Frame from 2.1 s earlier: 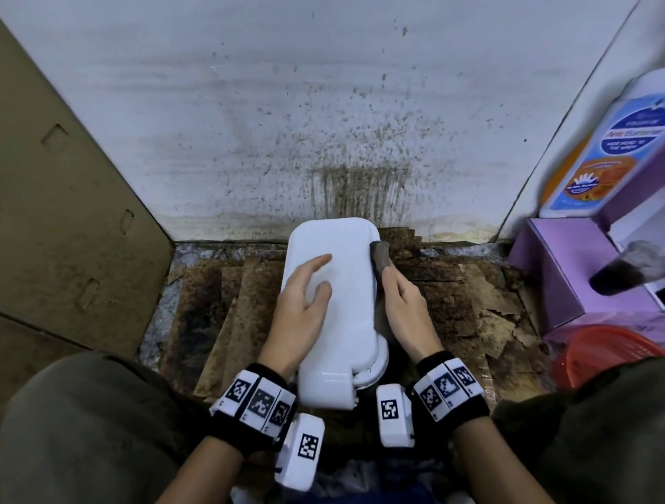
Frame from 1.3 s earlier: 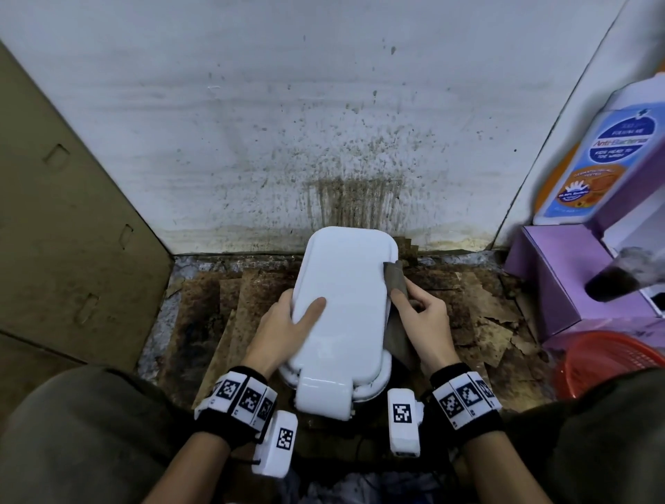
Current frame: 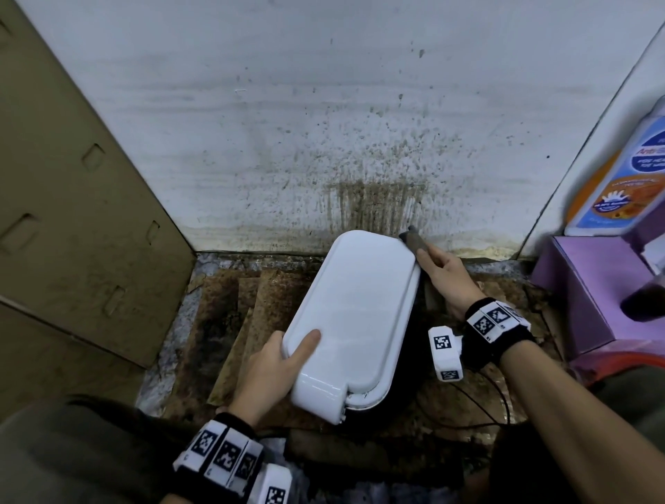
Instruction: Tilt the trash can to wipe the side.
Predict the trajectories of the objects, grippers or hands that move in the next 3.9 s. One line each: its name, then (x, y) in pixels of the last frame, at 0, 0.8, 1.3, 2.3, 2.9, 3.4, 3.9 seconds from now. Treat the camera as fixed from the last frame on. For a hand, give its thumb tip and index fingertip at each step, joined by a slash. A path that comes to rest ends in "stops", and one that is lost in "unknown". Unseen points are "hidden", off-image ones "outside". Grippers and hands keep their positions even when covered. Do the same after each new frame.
grey-brown rag: (414, 242) (449, 271) (434, 250) (473, 289) (445, 271) (460, 286) (455, 282)
left hand: (318, 331)/(298, 353) (305, 299)/(301, 302) (294, 311)/(286, 340) (292, 295)/(273, 321) (280, 298)/(260, 323) (282, 277)/(273, 299) (310, 269)/(292, 246)
right hand: (417, 251)/(412, 240) (451, 278)/(451, 267) (441, 252)/(427, 253) (474, 291)/(459, 293) (446, 272)/(432, 280) (464, 289)/(445, 299) (462, 277)/(447, 302)

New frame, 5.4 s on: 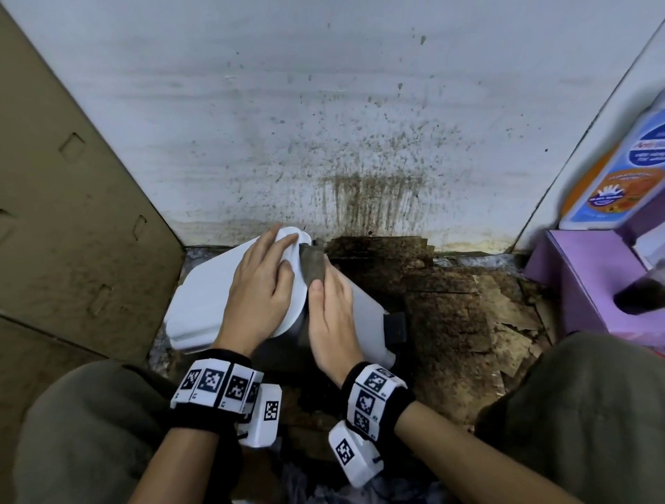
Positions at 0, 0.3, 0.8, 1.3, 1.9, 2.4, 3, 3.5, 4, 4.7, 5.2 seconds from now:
grey trash can with white lid: (286, 307) (281, 307) (280, 302) (280, 300) (277, 298) (274, 300) (274, 300) (272, 300) (273, 299) stops
grey-brown rag: (312, 268) (305, 271) (337, 279) (328, 273) (329, 276) (350, 288) (304, 267) (355, 287) (323, 278) (343, 321) (346, 308)
left hand: (284, 261)/(295, 234) (279, 263)/(291, 236) (266, 259)/(280, 233) (271, 260)/(283, 234) (266, 261)/(279, 235) (256, 263)/(271, 238) (261, 266)/(275, 239) (257, 267)/(271, 240) (260, 266)/(275, 240) (250, 265)/(265, 239) (257, 263)/(273, 237)
right hand: (317, 281)/(320, 256) (309, 286)/(321, 248) (341, 291)/(342, 269) (337, 280)/(335, 258) (338, 282)/(335, 263) (360, 289)/(352, 276) (316, 273)/(314, 251) (363, 292)/(356, 285) (334, 284)/(333, 267) (356, 329)/(357, 302) (355, 316)/(359, 296)

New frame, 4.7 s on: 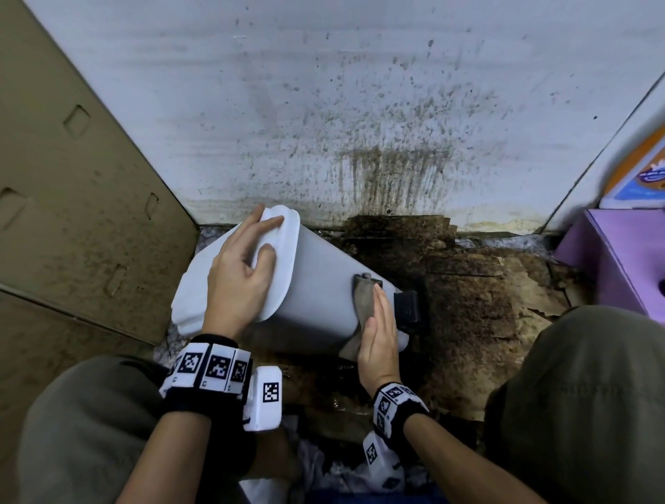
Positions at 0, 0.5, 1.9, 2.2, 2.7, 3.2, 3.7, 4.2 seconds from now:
grey-brown rag: (362, 307) (365, 293) (354, 265) (319, 234) (381, 272) (328, 240) (362, 269) (329, 252)
left hand: (265, 248)/(280, 220) (273, 247)/(289, 218) (271, 254)/(287, 223) (283, 255)/(298, 224) (271, 256)/(288, 225) (279, 255)/(295, 224) (277, 250)/(292, 219) (279, 250)/(294, 219)
right hand: (375, 316)/(377, 287) (376, 302)/(379, 281) (364, 265)/(362, 252) (322, 244)/(324, 222) (382, 271)/(374, 271) (337, 246)/(335, 234) (369, 278)/(369, 261) (334, 264)/(340, 239)

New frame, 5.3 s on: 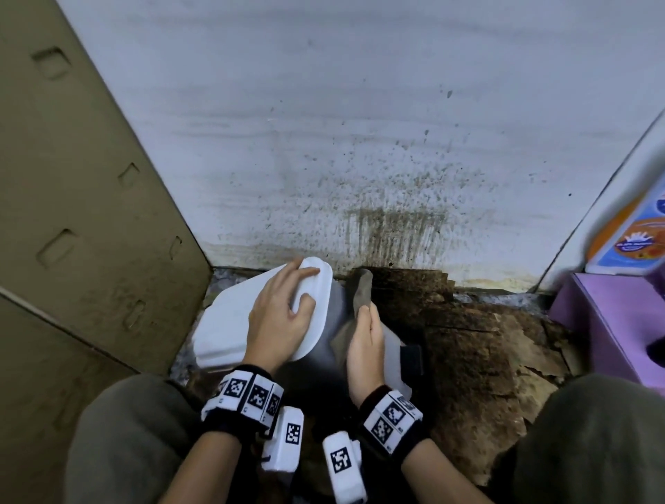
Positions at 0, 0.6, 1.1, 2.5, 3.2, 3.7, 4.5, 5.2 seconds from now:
grey trash can with white lid: (306, 330) (307, 336) (349, 343) (374, 346) (369, 348) (376, 339) stops
grey-brown rag: (359, 298) (369, 287) (429, 300) (463, 354) (450, 309) (456, 345) (424, 312) (433, 320)
left hand: (305, 296)/(318, 270) (349, 296)/(355, 268) (298, 302)/(305, 285) (318, 290)/(296, 289) (363, 337)/(339, 341) (356, 313)/(333, 316) (368, 334)/(341, 340) (359, 328)/(346, 331)
right hand: (366, 309)/(365, 295) (377, 292)/(378, 272) (438, 303)/(443, 285) (465, 354)/(483, 346) (455, 310)/(452, 302) (458, 353)/(464, 341) (429, 314)/(418, 310) (440, 325)/(434, 308)

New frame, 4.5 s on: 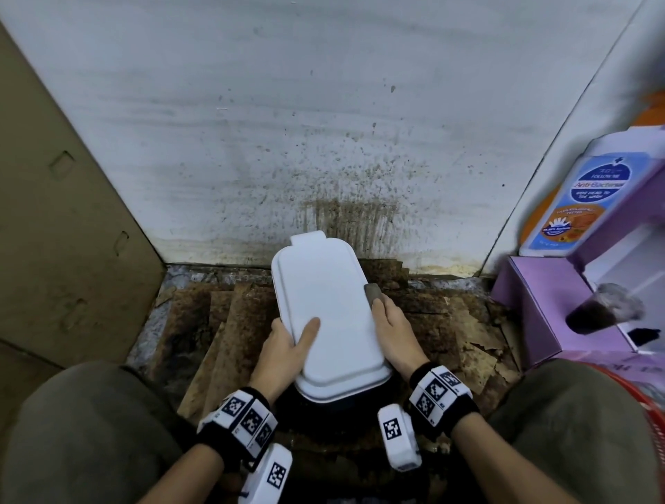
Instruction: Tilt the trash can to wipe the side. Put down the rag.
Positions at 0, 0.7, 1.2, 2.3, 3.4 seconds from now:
grey-brown rag: (372, 294) (381, 301) (345, 326) (355, 338) (657, 392)
left hand: (318, 317)/(295, 326) (310, 312)/(300, 317) (275, 302)/(283, 309) (335, 334)/(318, 338) (629, 366)/(621, 359)
right hand: (376, 295)/(367, 293) (386, 305)/(381, 290) (307, 349)/(293, 323) (388, 336)/(391, 330) outside

